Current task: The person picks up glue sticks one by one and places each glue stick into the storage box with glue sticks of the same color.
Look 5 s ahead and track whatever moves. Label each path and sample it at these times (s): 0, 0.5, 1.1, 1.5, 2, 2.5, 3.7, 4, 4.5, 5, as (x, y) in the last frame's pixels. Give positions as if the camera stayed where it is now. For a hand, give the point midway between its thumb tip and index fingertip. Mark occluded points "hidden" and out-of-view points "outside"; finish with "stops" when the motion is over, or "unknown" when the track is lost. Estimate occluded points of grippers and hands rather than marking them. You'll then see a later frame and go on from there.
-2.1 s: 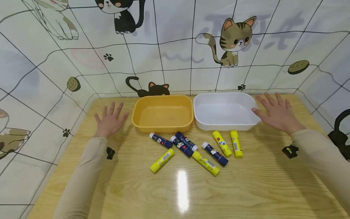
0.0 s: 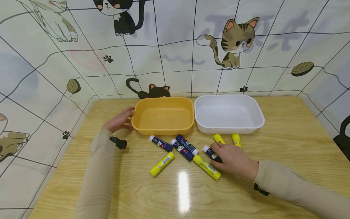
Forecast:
dark blue glue stick: (214, 156) (213, 156) (214, 156) (213, 156) (213, 155) (213, 155) (213, 155) (213, 153) (217, 147) (220, 130)
left hand: (138, 110) (138, 109) (139, 105) stops
right hand: (214, 157) (213, 157) (213, 157) (213, 157) (213, 156) (213, 156) (213, 155) (213, 154) (216, 148) (219, 133)

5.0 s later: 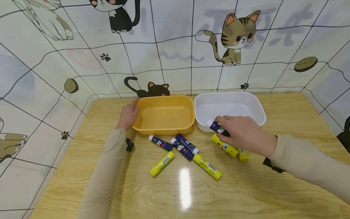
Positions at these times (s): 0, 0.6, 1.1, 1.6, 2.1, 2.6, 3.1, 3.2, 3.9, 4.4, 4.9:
dark blue glue stick: (220, 129) (217, 117) (217, 110) (210, 119) (203, 118) stops
yellow glue stick: (225, 145) (225, 145) (225, 145) (225, 145) (225, 145) (225, 145) (222, 143) (221, 143) (217, 141) (219, 143) (215, 140)
right hand: (220, 131) (219, 121) (218, 114) (212, 121) (207, 122) (206, 118) (203, 145) (206, 149) (231, 151) (230, 147) (224, 145)

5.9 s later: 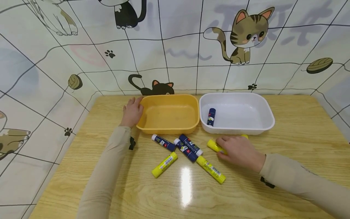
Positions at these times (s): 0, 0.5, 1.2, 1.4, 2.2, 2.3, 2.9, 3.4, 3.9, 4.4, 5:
yellow glue stick: (218, 148) (218, 148) (216, 141) (209, 136) (192, 122) (191, 121) (186, 118) (183, 116) (186, 117) (180, 117) (191, 114)
right hand: (220, 150) (220, 149) (217, 142) (211, 138) (193, 121) (191, 120) (185, 117) (184, 112) (187, 113) (183, 115) (185, 125)

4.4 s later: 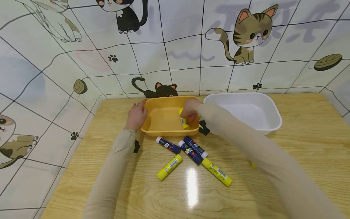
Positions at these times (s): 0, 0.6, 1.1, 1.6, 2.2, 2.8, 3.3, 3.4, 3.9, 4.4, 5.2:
yellow glue stick: (184, 119) (196, 118) stops
yellow glue stick: (253, 165) (253, 165) (253, 165) (253, 165) (253, 165) (253, 165) (254, 153) (252, 152) (246, 154) (237, 155) (223, 153)
right hand: (187, 117) (189, 127) (195, 127) (212, 127) (232, 138) (255, 151) (257, 149) (256, 150) (247, 152) (238, 154) (223, 153)

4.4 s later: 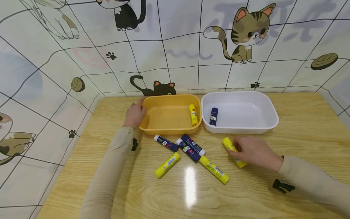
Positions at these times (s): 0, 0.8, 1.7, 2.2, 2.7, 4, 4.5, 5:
yellow glue stick: (234, 152) (219, 149) (204, 131) (197, 120) (186, 114) (177, 119) stops
right hand: (235, 152) (221, 151) (204, 133) (197, 120) (188, 114) (189, 114) (189, 113) (183, 121)

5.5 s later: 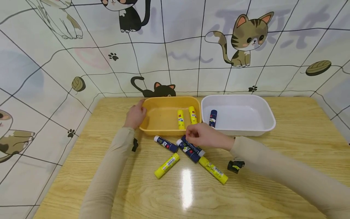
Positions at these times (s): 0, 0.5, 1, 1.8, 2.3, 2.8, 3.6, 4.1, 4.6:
yellow glue stick: (213, 170) (213, 170) (213, 172) (216, 174) (210, 161) (205, 147) (193, 124) (187, 118) (179, 124)
right hand: (190, 141) (205, 157) (211, 166) (211, 174) (207, 163) (202, 149) (194, 126) (187, 120) (181, 123)

